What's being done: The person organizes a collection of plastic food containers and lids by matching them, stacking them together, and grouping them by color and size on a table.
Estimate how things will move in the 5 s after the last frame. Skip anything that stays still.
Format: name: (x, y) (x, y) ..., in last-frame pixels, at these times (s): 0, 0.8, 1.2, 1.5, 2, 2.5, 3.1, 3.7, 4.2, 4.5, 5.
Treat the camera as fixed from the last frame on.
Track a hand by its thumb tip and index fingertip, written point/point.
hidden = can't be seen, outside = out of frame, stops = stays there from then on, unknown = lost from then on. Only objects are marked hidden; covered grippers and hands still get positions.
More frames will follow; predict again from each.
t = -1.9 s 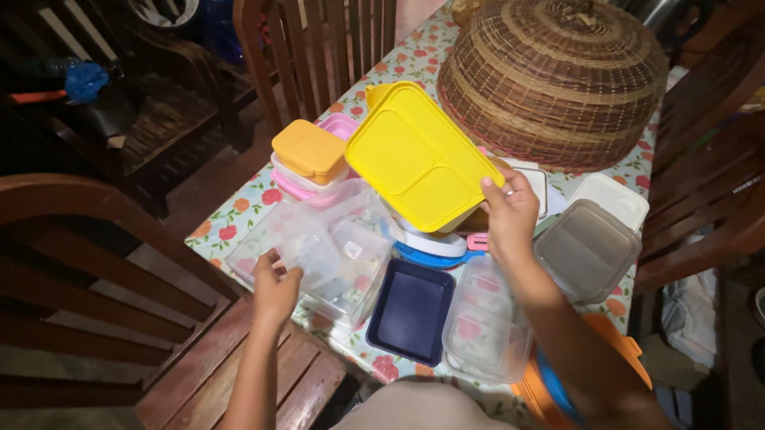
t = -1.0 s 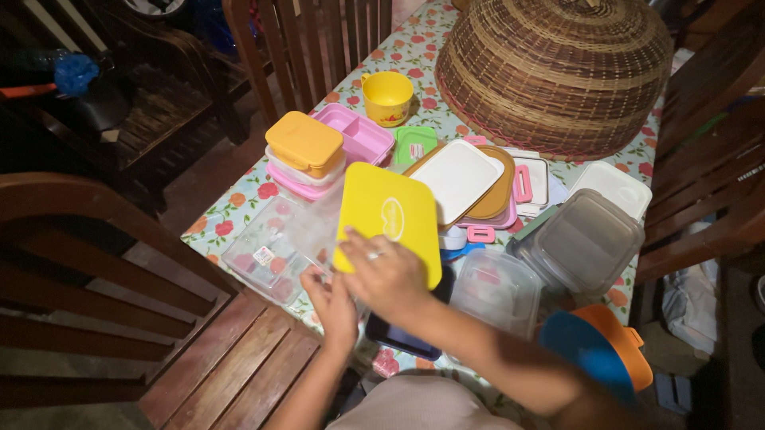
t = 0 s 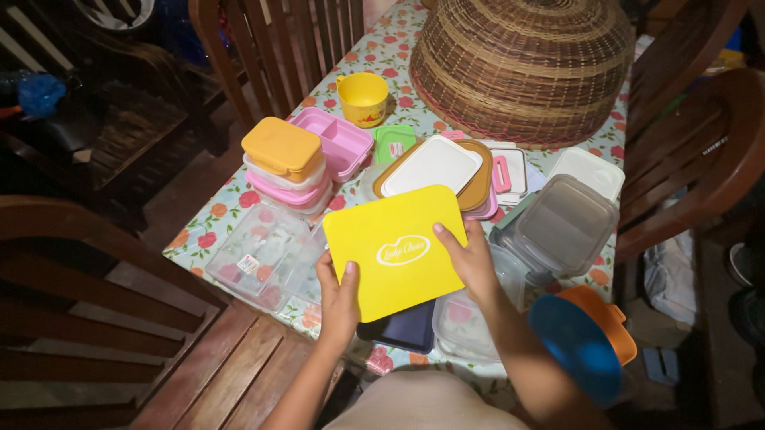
yellow rectangular lid with white logo: (398, 251) (404, 271) (405, 274) (426, 259) (417, 260) (420, 264) (458, 259) (459, 262) (456, 262) (440, 261) (459, 261)
clear divided container: (388, 248) (402, 227) (402, 232) (426, 241) (424, 244) (433, 246) (455, 235) (459, 230) (464, 240) (462, 231) (457, 239)
left hand: (350, 263)/(339, 246) (347, 245)/(345, 225) (351, 248)/(349, 225) (431, 291)/(412, 221) (434, 272)/(422, 222) (439, 272)/(433, 226) (401, 275)/(397, 217) (401, 257)/(404, 209) (462, 265)/(451, 215) (454, 249)/(441, 220) (439, 267)/(406, 227)
right hand: (440, 227)/(447, 225) (455, 241)/(450, 214) (455, 246)/(453, 222) (445, 275)/(454, 230) (444, 267)/(448, 222) (445, 267)/(450, 227) (546, 252)/(506, 187) (529, 255)/(520, 208) (460, 254)/(470, 215) (438, 213)/(453, 218) (556, 203)/(513, 200)

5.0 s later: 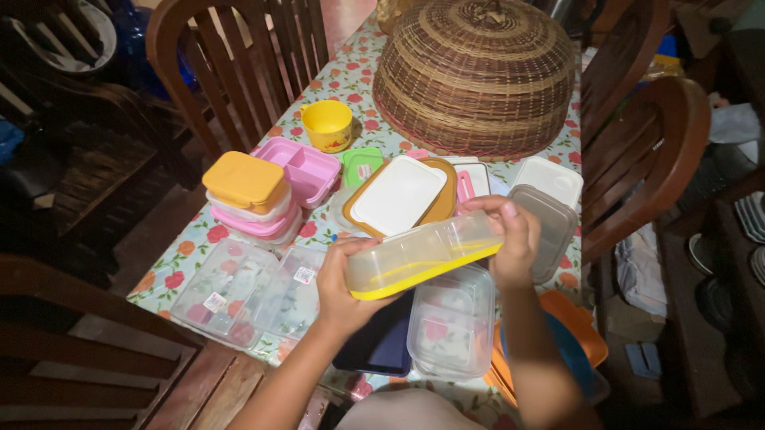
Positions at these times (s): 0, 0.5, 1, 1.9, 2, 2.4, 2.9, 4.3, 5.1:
yellow rectangular lid with white logo: (427, 272) (429, 280) (426, 267) (376, 240) (368, 240) (371, 252) (403, 223) (503, 248) (505, 231)
clear divided container: (422, 251) (423, 255) (431, 246) hidden hidden hidden hidden (498, 263) (506, 261)
clear container with smoky grey lid: (547, 232) (547, 232) (547, 232) (547, 232) (547, 232) (547, 232) (525, 231) (539, 220) (550, 213)
left hand: (407, 280)/(370, 244) (397, 290)/(361, 256) (459, 290)/(427, 210) (326, 207)/(326, 191) (303, 213)/(319, 203) (345, 260)/(344, 250) (377, 245)/(379, 238) (487, 207)/(487, 226) (438, 238)/(429, 249)
right hand: (511, 206)/(473, 207) (552, 203)/(485, 210) (512, 219)/(451, 218) (455, 242)/(442, 216) (434, 261)/(431, 227) (430, 278)/(417, 267) (542, 245)/(565, 246) (555, 246)/(539, 252) (604, 228)/(612, 226)

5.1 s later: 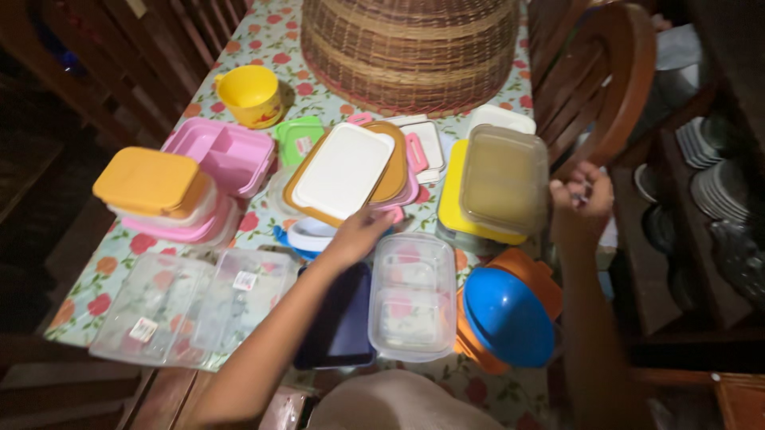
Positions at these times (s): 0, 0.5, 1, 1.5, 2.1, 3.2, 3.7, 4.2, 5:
clear divided container with rounded corners: (412, 296) (411, 291) (257, 264) (250, 289) (273, 292) (307, 283) (316, 293) (323, 311) (330, 299)
translucent grey lid: hidden hidden hidden hidden (404, 142) (308, 280) (312, 296) (318, 312) (332, 314)
left hand: (390, 217)/(383, 228) (376, 319)/(373, 290) (206, 303)/(217, 279) (189, 331)/(203, 301) (245, 325)/(248, 306) (263, 302)/(262, 277) (285, 326)/(278, 284) (267, 290)/(273, 271) (308, 315)/(290, 276)
right hand: (556, 185)/(563, 182) (433, 282)/(443, 248) (392, 200)/(414, 177) (404, 182)/(409, 181) (417, 137)/(426, 129) (362, 291)/(361, 258) (347, 299)/(342, 259) (339, 297)/(329, 273) (327, 291)/(324, 261)

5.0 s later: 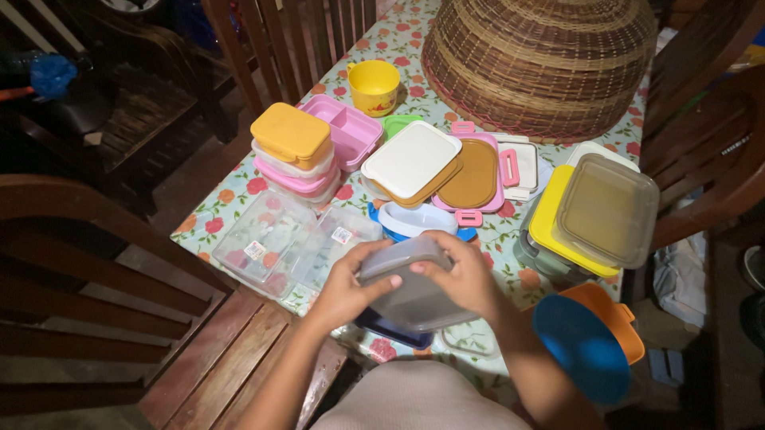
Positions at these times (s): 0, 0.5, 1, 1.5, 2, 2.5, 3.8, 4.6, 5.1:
clear divided container with rounded corners: (412, 275) (409, 259) (415, 272) (411, 291) (409, 283) (424, 283) (412, 265) (425, 270) (449, 262)
translucent grey lid: (416, 287) (409, 265) (415, 271) (409, 308) (410, 282) (424, 280) (413, 263) (426, 267) (452, 260)
left hand: (398, 278)/(387, 242) (371, 257)/(363, 234) (370, 259)/(364, 238) (408, 299)/(397, 266) (392, 257)/(383, 246) (396, 255)/(397, 248) (357, 209)/(356, 200) (366, 219)/(364, 256) (371, 211)/(387, 209)
right hand: (417, 265)/(418, 239) (449, 253)/(455, 223) (461, 247)/(457, 238) (418, 291)/(425, 259) (461, 258)/(457, 239) (464, 255)/(456, 243) (460, 273)/(450, 269) (491, 252)/(470, 265) (521, 270)/(506, 244)

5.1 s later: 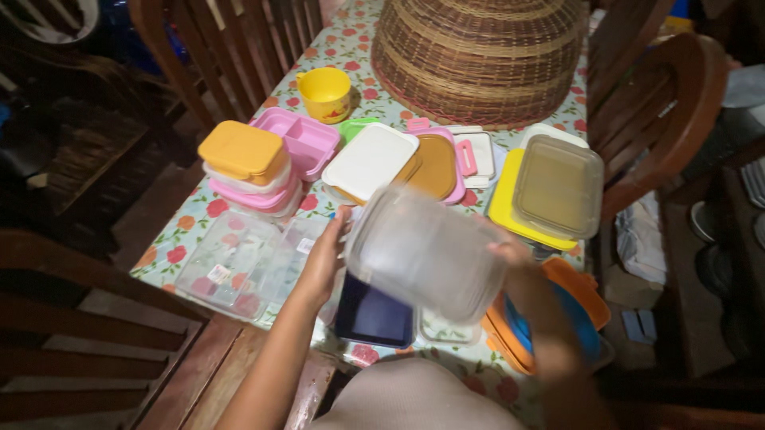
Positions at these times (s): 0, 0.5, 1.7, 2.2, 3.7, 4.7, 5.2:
clear divided container with rounded corners: (424, 256) (580, 192) (570, 179) stops
translucent grey lid: (427, 253) (584, 184) (574, 171) stops
pale blue oval insert tray: (387, 218) (387, 218) (387, 218) (382, 223) (570, 313) (548, 299) (391, 250)
blue oval bowl: (562, 325) (562, 325) (562, 325) (562, 325) (562, 325) (536, 319) hidden
left hand: (338, 215)/(356, 212) (384, 248)/(385, 242) (350, 239)/(353, 233) (327, 250)/(330, 242) (522, 286)/(517, 277) (508, 266)/(498, 250) (345, 233)/(346, 216)
right hand: (491, 254)/(474, 231) (588, 239)/(604, 226) (474, 222)/(473, 203) (405, 243)/(395, 235) (550, 356)/(600, 303) (527, 353)/(567, 284) (405, 306)/(439, 221)

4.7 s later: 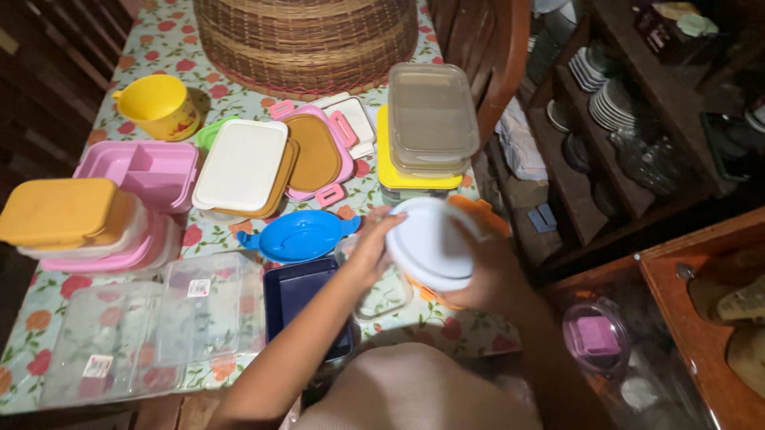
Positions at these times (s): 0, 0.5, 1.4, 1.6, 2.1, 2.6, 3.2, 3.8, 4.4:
pale blue oval insert tray: (433, 242) (250, 264) (111, 341) (113, 338) (106, 345) outside stops
blue oval lid with white handle: (300, 236) (300, 236) (300, 236) (300, 236) (295, 232) (248, 235) (146, 285) (221, 207) (170, 297)
left hand: (404, 220)/(393, 208) (224, 255)/(221, 235) (119, 340)/(111, 329) (122, 336)/(114, 326) (119, 334)/(112, 322) (113, 325)/(73, 310) (75, 337)/(87, 325) (133, 244)/(157, 231) (89, 339)/(74, 328)
right hand: (443, 293)/(454, 218) (316, 301)/(316, 205) (213, 285)/(198, 237) (214, 284)/(204, 235) (312, 245)/(306, 246) (273, 175)/(261, 168) (191, 237)/(176, 218) (285, 223)/(299, 241) (228, 258)/(188, 222)

